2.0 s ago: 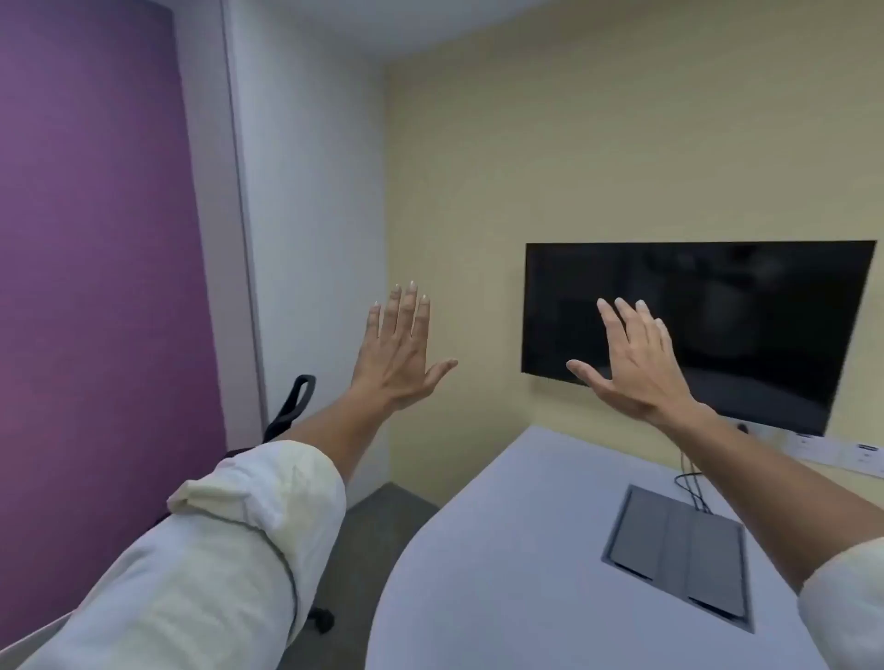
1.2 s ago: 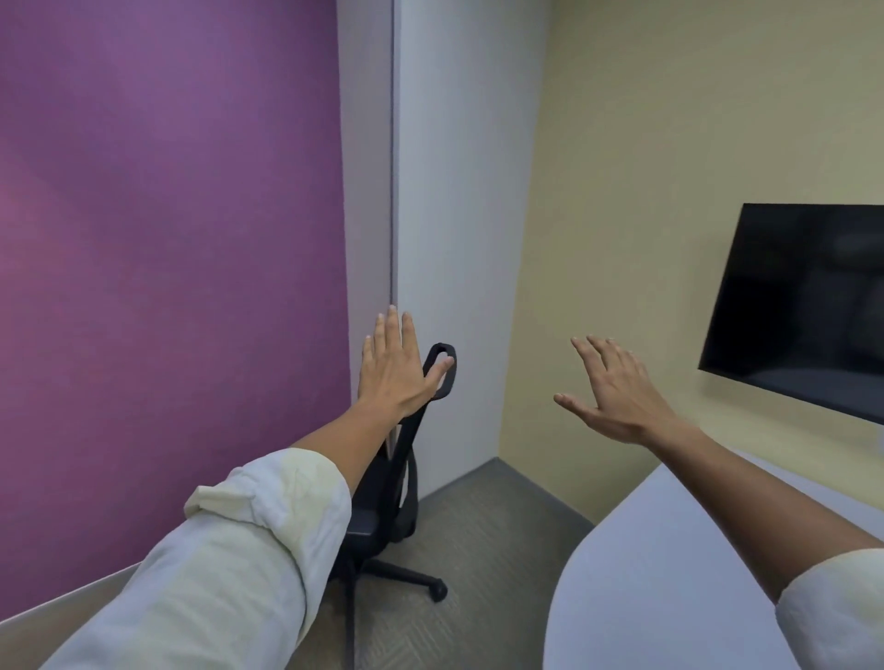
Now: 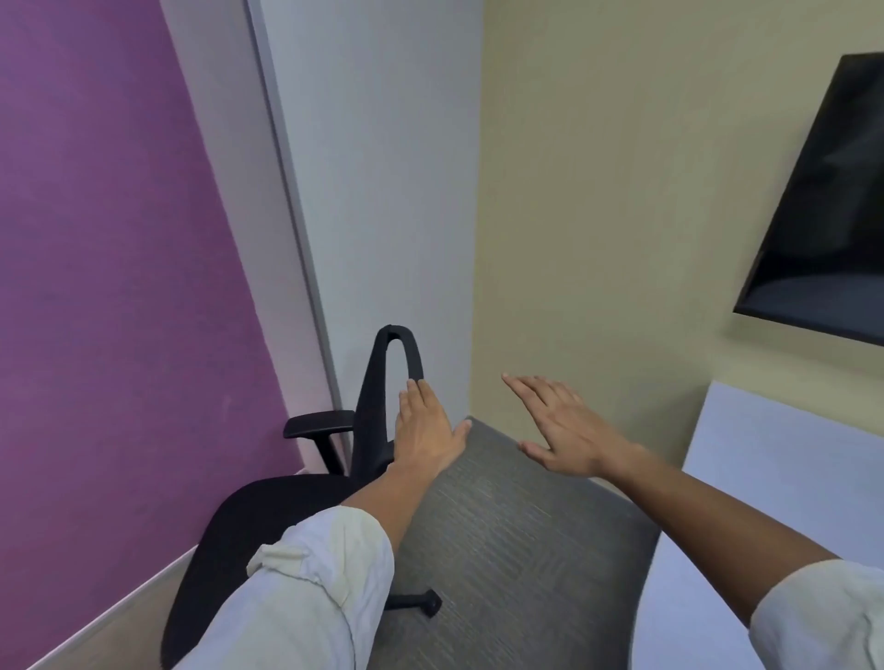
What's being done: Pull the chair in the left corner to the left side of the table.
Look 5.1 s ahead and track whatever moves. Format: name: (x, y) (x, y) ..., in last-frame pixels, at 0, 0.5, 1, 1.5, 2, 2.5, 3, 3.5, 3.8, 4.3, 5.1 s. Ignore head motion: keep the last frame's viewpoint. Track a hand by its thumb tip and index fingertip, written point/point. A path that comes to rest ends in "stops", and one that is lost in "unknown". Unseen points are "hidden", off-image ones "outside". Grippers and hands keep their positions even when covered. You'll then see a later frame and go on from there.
black office chair: (338, 493) (309, 511) (283, 617) outside outside outside outside (387, 567) (422, 495) (401, 425) (301, 437)
left hand: (467, 420)/(416, 380) (430, 440)/(395, 430) (309, 565)/(287, 563) outside outside outside outside (346, 528)/(327, 528) (390, 460)/(377, 459) (387, 391)/(377, 386) (312, 390)/(308, 383)
right hand: (520, 442)/(511, 374) (463, 447)/(452, 381) (437, 506)/(418, 438) (422, 612)/(415, 569) outside/(449, 641) outside outside (481, 557)/(503, 565) (499, 490)/(518, 502) (452, 438)/(463, 450) (318, 457)/(320, 471)

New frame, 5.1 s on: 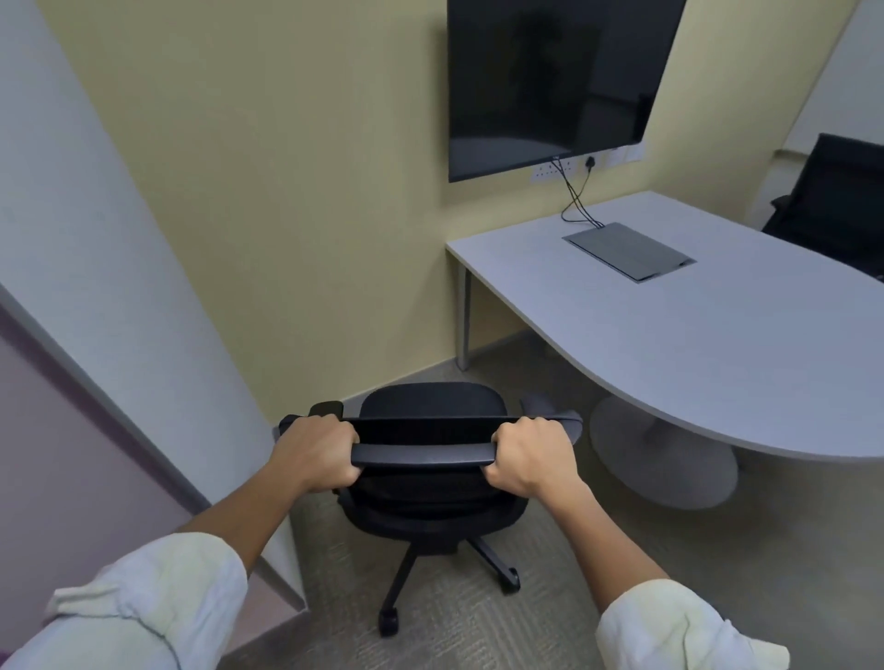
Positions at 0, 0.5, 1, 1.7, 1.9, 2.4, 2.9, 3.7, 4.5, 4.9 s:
black office chair: (431, 488) (386, 459) (411, 383) (485, 308) (487, 292) (456, 249) (454, 229) (450, 230) (481, 241) (481, 241)
left hand: (345, 463)/(331, 464) (334, 421)/(325, 418) (382, 360)/(376, 357) (443, 300)/(437, 297) (452, 285)/(446, 281) (444, 248)/(442, 246) (444, 229)/(443, 227) (443, 228)/(442, 225) (527, 252)/(532, 247) (636, 306)/(651, 298)
right hand: (493, 460)/(510, 462) (462, 456)/(477, 462) (481, 392)/(495, 403) (527, 325)/(536, 332) (527, 309)/(537, 316) (499, 273)/(503, 279) (483, 252)/(485, 256) (478, 246)/(482, 254) (591, 272)/(613, 270) (722, 371)/(762, 376)

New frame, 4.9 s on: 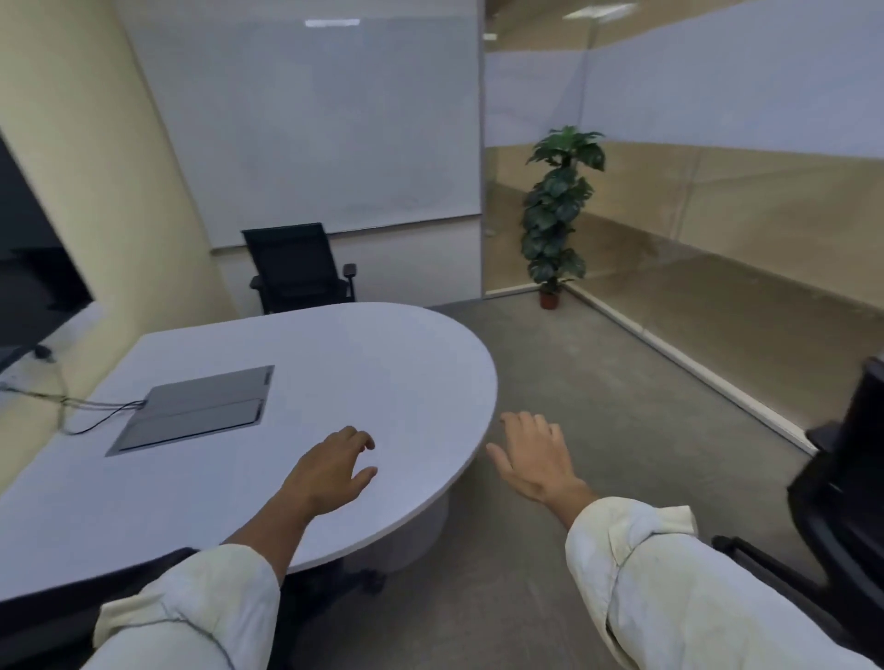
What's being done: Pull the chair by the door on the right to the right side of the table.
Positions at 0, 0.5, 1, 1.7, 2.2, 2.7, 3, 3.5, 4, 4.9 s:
black office chair: (843, 518) (843, 518) (843, 518) outside outside outside outside outside (790, 344) (694, 287)
left hand: (375, 463)/(371, 442) (539, 410)/(538, 391) (653, 356)/(655, 344) outside outside outside outside (822, 371)/(813, 369) (729, 328)/(721, 325) (654, 279)/(646, 283)
right hand: (490, 444)/(503, 421) (656, 442)/(677, 414) (795, 419)/(837, 400) outside outside outside outside outside (841, 348)/(842, 353) (722, 277)/(726, 279)

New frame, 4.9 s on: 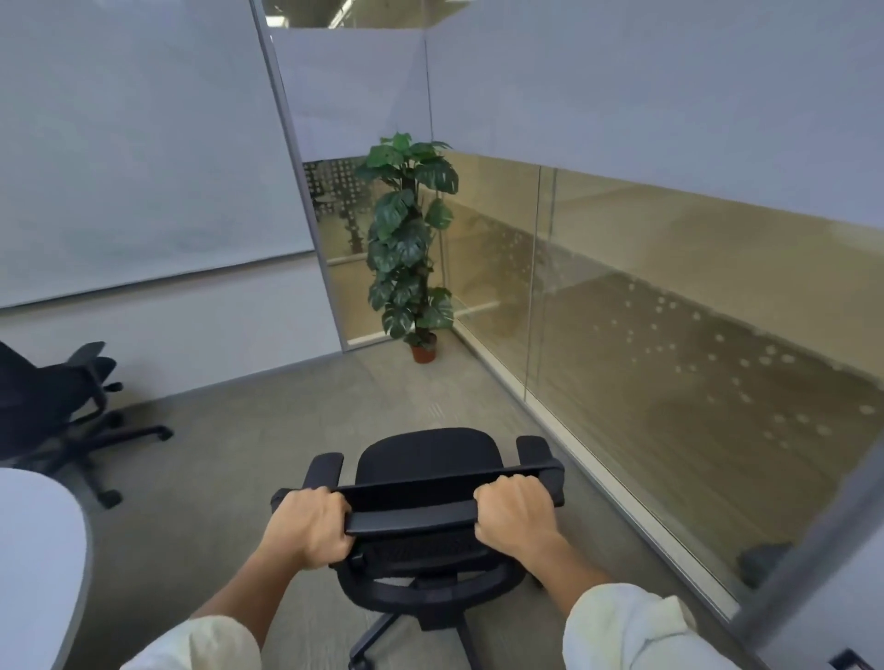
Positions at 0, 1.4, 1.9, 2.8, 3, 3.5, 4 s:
black office chair: (428, 541) (426, 371) (439, 396) (428, 493) (430, 515) (393, 561) (308, 590)
left hand: (342, 528)/(331, 530) (387, 386)/(381, 391) (403, 416)/(401, 423) (425, 527)/(422, 542) (433, 558)/(430, 574) (388, 621)/(385, 637) (285, 657)/(285, 667)
right hand: (489, 513)/(494, 523) (454, 350)/(457, 350) (452, 363)/(452, 363) (421, 423)/(419, 424) (418, 439)/(414, 443) (383, 474)/(380, 482) (301, 496)/(297, 502)

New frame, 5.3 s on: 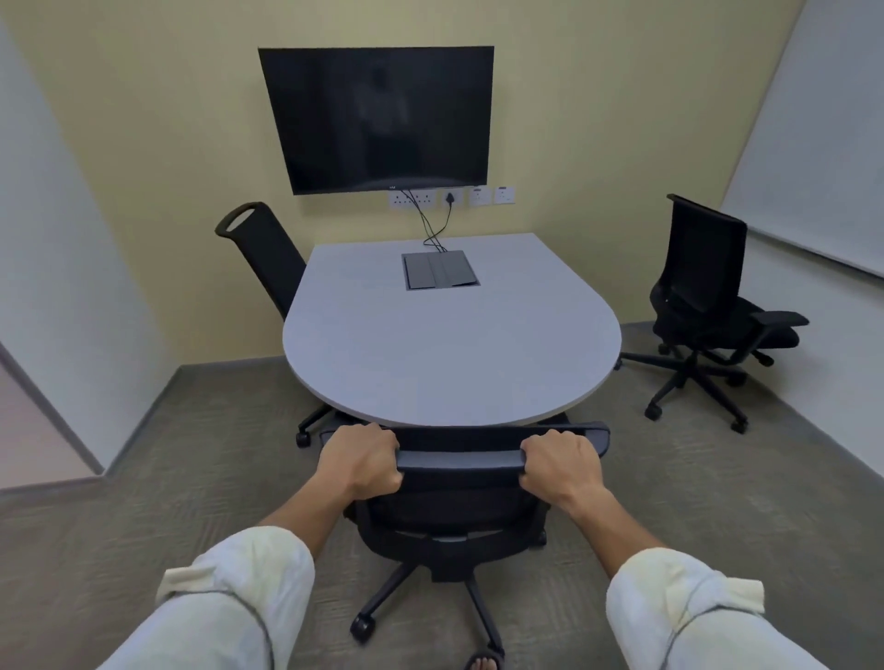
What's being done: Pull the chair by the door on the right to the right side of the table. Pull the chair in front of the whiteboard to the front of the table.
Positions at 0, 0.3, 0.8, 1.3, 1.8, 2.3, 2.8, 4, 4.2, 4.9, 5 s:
black office chair: (450, 507) (461, 483) (475, 474) (452, 468) (447, 473) (474, 501) (499, 487) (527, 460) (543, 462) (602, 465) (606, 465)
left hand: (387, 469)/(377, 473) (398, 449)/(388, 453) (416, 440)/(406, 444) (376, 447)/(363, 450) (378, 456)/(368, 456) (411, 476)/(402, 476) (445, 458)/(436, 461) (509, 433)/(499, 432) (536, 435)/(515, 423) (590, 420)/(565, 423) (589, 420)/(564, 423)
right hand: (528, 466)/(530, 466) (535, 443)/(536, 444) (549, 428)/(553, 429) (508, 436)/(509, 438) (519, 446)/(517, 447) (555, 472)/(556, 470) (582, 458)/(587, 458) (624, 419)/(620, 415) (630, 420)/(619, 405) (815, 448)/(789, 422) (821, 446)/(795, 421)

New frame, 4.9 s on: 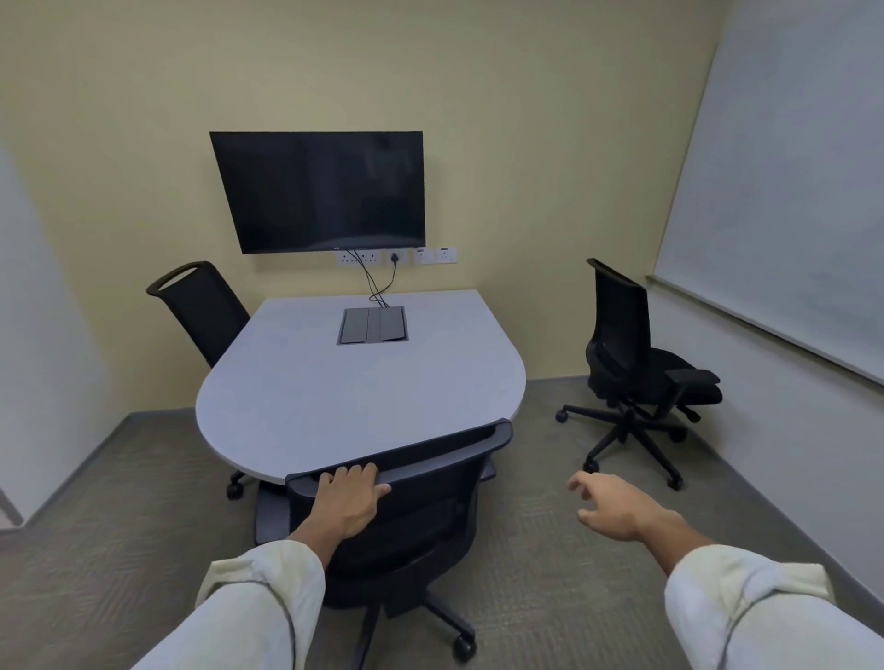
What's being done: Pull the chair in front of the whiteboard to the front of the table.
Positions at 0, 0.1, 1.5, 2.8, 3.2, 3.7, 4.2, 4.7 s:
black office chair: (633, 370) (633, 370) (633, 370) (633, 370) (627, 353) (639, 367) (631, 388) (639, 400)
left hand: (385, 481)/(370, 483) (384, 481)/(370, 483) (566, 306)/(547, 294) (597, 263)/(587, 256) (593, 267)/(585, 260) (605, 291)/(597, 274) (625, 307)/(620, 299) (679, 327)/(662, 327)
right hand: (577, 512)/(568, 486) (585, 510)/(575, 484) (642, 318)/(663, 298) (620, 277)/(631, 271) (615, 283)/(620, 281) (638, 297)/(645, 299) (673, 313)/(684, 318) (736, 328)/(745, 330)

